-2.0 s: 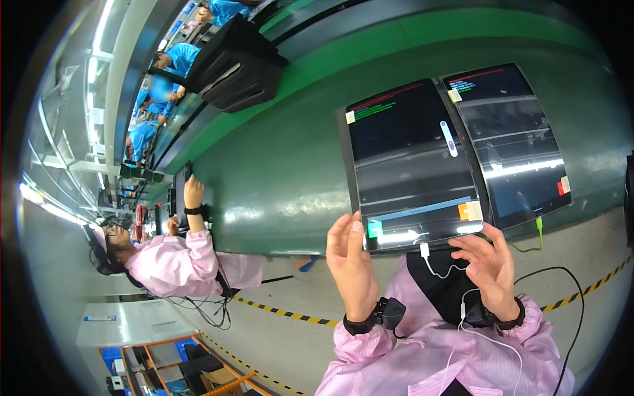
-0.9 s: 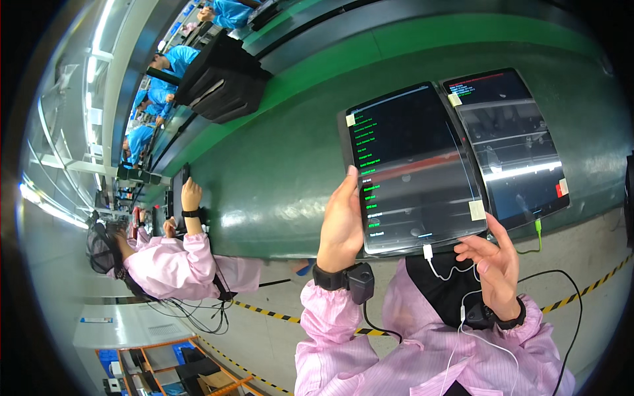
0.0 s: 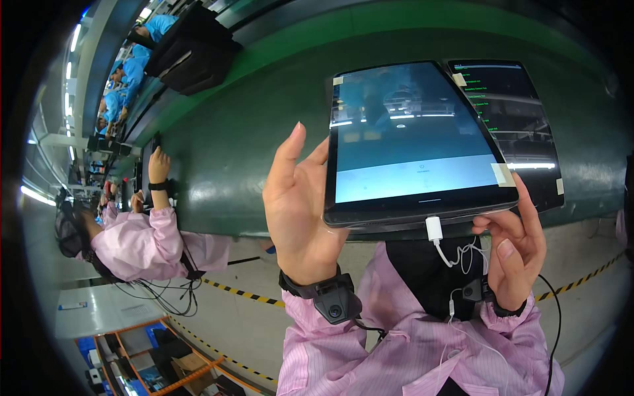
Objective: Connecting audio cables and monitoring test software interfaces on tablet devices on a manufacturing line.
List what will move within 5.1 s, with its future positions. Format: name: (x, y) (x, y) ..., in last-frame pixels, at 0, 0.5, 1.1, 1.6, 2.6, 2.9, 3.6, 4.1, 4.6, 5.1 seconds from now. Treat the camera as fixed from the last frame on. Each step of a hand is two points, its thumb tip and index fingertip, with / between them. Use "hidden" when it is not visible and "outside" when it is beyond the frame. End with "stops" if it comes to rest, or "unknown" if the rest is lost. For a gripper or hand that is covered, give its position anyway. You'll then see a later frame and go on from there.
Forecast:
black tablet with tape tabs: (414, 141) (429, 134) (452, 130) (423, 148) (407, 155) (402, 148) (378, 116) (397, 154) (394, 147) (399, 150)
white earphone cable: (461, 259) (471, 247) (473, 241) (448, 265) (441, 264) (444, 262) (449, 254) (438, 267) (430, 263) (424, 271)
left hand: (287, 136)/(357, 124) (302, 118)/(371, 109) (284, 112)/(358, 94) (301, 142)/(359, 129) (352, 188)/(364, 162) (326, 193)/(345, 161) (303, 247)/(300, 179) (369, 218)/(341, 163) (338, 186)/(342, 159) (353, 184)/(347, 159)
right hand: (504, 243)/(514, 175) (531, 213)/(539, 155) (543, 205)/(558, 140) (512, 239)/(533, 176) (468, 250)/(480, 207) (463, 255)/(476, 209) (455, 270)/(478, 213) (454, 262)/(468, 211) (440, 258)/(464, 205) (425, 271)/(429, 256)

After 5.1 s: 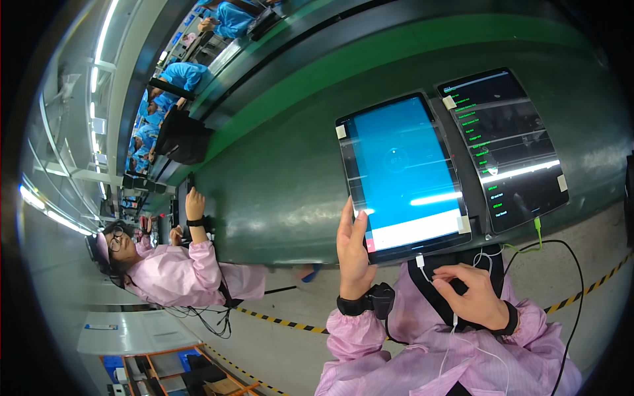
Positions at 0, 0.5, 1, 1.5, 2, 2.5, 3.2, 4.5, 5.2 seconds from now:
black tablet with tape tabs: (404, 178) (402, 179) (405, 180) (404, 175) (404, 175) (404, 175) (295, 169) (218, 99) (218, 99)
black tablet with tape tabs: (506, 148) (506, 148) (506, 148) (506, 148) (506, 148) (506, 148) (378, 145) (217, 170) (217, 170)
dark foam tray: (460, 170) (460, 170) (460, 170) (460, 170) (460, 170) (460, 170) (332, 160) (196, 186) (196, 186)
white earphone cable: (436, 285) (440, 289) (439, 295) (517, 257) (519, 251) (528, 260) (474, 274) (521, 172) (528, 161)
green cable: (533, 247) (533, 247) (533, 247) (533, 247) (529, 240) (546, 260) (455, 182) (535, 159) (545, 152)
left hand: (365, 213)/(360, 192) (360, 226)/(360, 193) (349, 211)/(361, 198) (336, 220)/(323, 208) (519, 225)/(470, 195) (515, 228)/(476, 193) (282, 242)/(264, 248) (478, 92)/(489, 99) (476, 27)/(471, 37)
right hand: (437, 285)/(440, 271) (418, 279)/(419, 274) (416, 288)/(419, 294) (565, 236)/(558, 246) (532, 233)/(541, 248) (557, 238)/(564, 252) (449, 184)/(454, 191) (513, 85)/(513, 89) (517, 88)/(522, 94)

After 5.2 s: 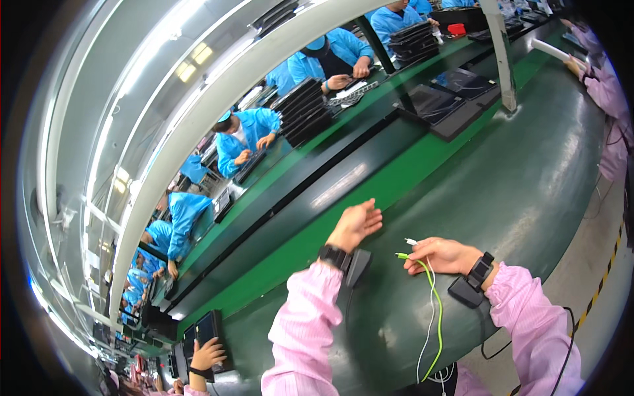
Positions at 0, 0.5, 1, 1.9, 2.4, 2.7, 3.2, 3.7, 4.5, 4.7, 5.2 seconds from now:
white earphone cable: (432, 312) (435, 292) (441, 300) (445, 329) (427, 392) outside outside outside outside outside outside
green cable: (438, 307) (441, 300) (444, 307) (458, 324) (401, 377) (386, 394) outside outside outside stops
black tablet with wrinkled film: (430, 103) (430, 103) (419, 107) (343, 226) (315, 315) (318, 341) (303, 363) (321, 374) (331, 374) stops
black tablet with wrinkled film: (464, 82) (464, 82) (457, 85) (407, 185) (390, 268) (405, 298) (399, 313) stops
dark foam tray: (456, 107) (456, 107) (447, 109) (387, 225) (354, 316) (351, 345) (367, 357) stops
left hand: (372, 199)/(374, 206) (431, 144)/(430, 154) (424, 141)/(426, 141) (340, 282)/(329, 278) (329, 373)/(317, 359) outside/(318, 388) (291, 295)/(285, 284) (310, 300)/(309, 305) (305, 319)/(302, 311) (305, 322)/(299, 310) (316, 332)/(298, 309)
right hand: (412, 252)/(418, 255) (425, 285)/(430, 279) (425, 288)/(435, 280) (427, 288)/(440, 273) (412, 380)/(434, 377) outside outside outside outside outside outside

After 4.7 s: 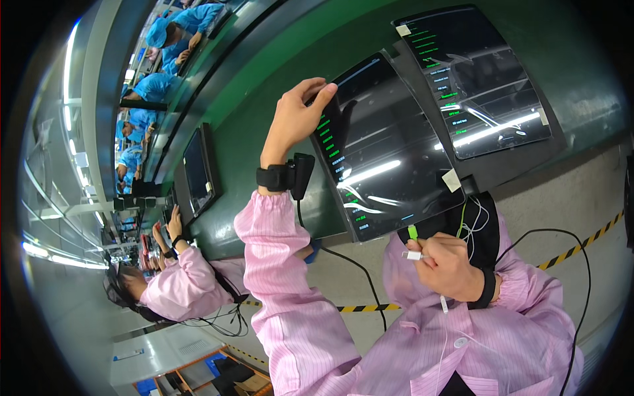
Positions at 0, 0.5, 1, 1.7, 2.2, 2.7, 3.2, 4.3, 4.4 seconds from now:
white earphone cable: (446, 262) (453, 249) (480, 240) (498, 221) (498, 221) (496, 230) (495, 227) (489, 230) (490, 227)
green cable: (414, 236) (415, 235) (439, 248) stops
black tablet with wrinkled film: (384, 150) (386, 148) (402, 162) stops
black tablet with wrinkled film: (475, 82) (475, 82) (475, 82) (474, 83) (490, 105) (488, 105) stops
left hand: (333, 87)/(321, 81) (348, 102)/(320, 79) (358, 143)/(321, 72) (449, 16)/(405, 4) (458, 38)/(407, 12) (459, 41)/(409, 13) (457, 42)/(408, 15) (471, 73)/(423, 16) (466, 97)/(429, 22)
right hand: (416, 250)/(432, 259) (414, 241)/(440, 250) (549, 200)/(525, 206) (541, 175)/(529, 186) (538, 185)/(528, 191) (527, 192)/(524, 192) (523, 192)/(519, 196) (517, 192)/(511, 204) (532, 190)/(532, 187)

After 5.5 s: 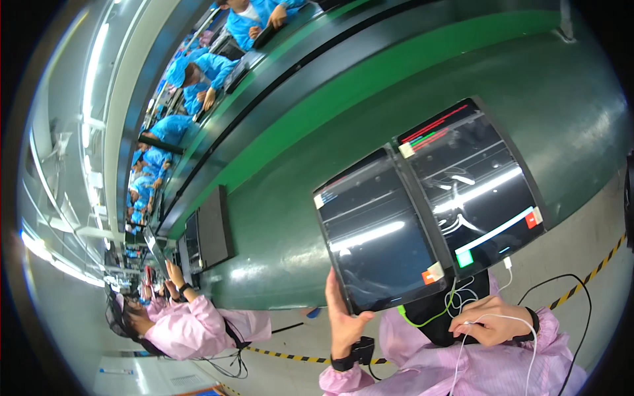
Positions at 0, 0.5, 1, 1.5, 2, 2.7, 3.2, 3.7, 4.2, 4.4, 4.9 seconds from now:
left hand: (378, 316)/(327, 271) (391, 321)/(332, 273) (396, 311)/(342, 270) (386, 303)/(333, 263) (359, 282)/(333, 257) (330, 268)/(333, 255) (329, 269)/(333, 256) (328, 269)/(333, 257) (329, 270)/(333, 258) (328, 271)/(330, 258) (404, 294)/(379, 267)
right hand: (459, 329)/(452, 329) (470, 323)/(465, 291) (545, 232)/(555, 190) (523, 249)/(539, 192) (543, 231)/(553, 192) (469, 291)/(474, 274) (480, 243)/(486, 212) (468, 245)/(483, 224) (503, 228)/(512, 224) (531, 239)/(536, 246) (501, 260)/(503, 263)

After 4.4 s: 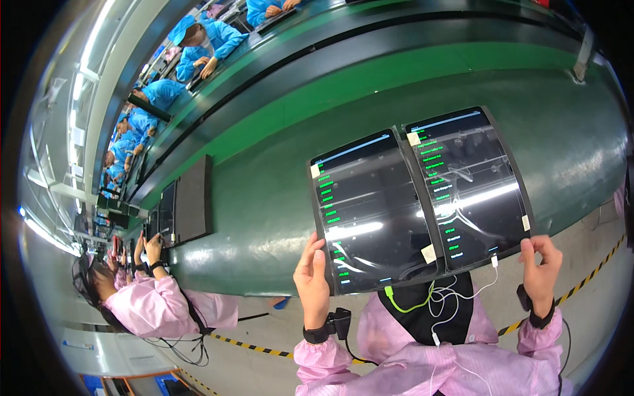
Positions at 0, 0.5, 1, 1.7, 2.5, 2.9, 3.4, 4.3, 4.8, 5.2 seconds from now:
white earphone cable: (449, 299) (449, 299) (449, 299) (454, 296) (451, 295) (453, 296) (460, 295) (419, 315) (412, 317) (424, 321)
green cable: (409, 310) (409, 310) (409, 310) (409, 310) (409, 310) (409, 310) (409, 310) (396, 290) (382, 298) (419, 299)
left hand: (319, 252)/(322, 239) (402, 282)/(383, 249) (441, 276)/(435, 235) (460, 280)/(461, 245) (454, 269)/(445, 226) (453, 284)/(452, 250) (474, 266)/(448, 230) (371, 291)/(313, 257) (363, 293)/(315, 258) (360, 287)/(317, 262)
right hand: (522, 245)/(525, 252) (491, 262)/(492, 266) (502, 263)/(499, 263) (487, 271)/(487, 265) (486, 271)/(484, 269) (486, 271)/(484, 270) (489, 268)/(485, 277) (396, 310)/(408, 305) (390, 313)/(400, 316) (420, 315)/(423, 315)

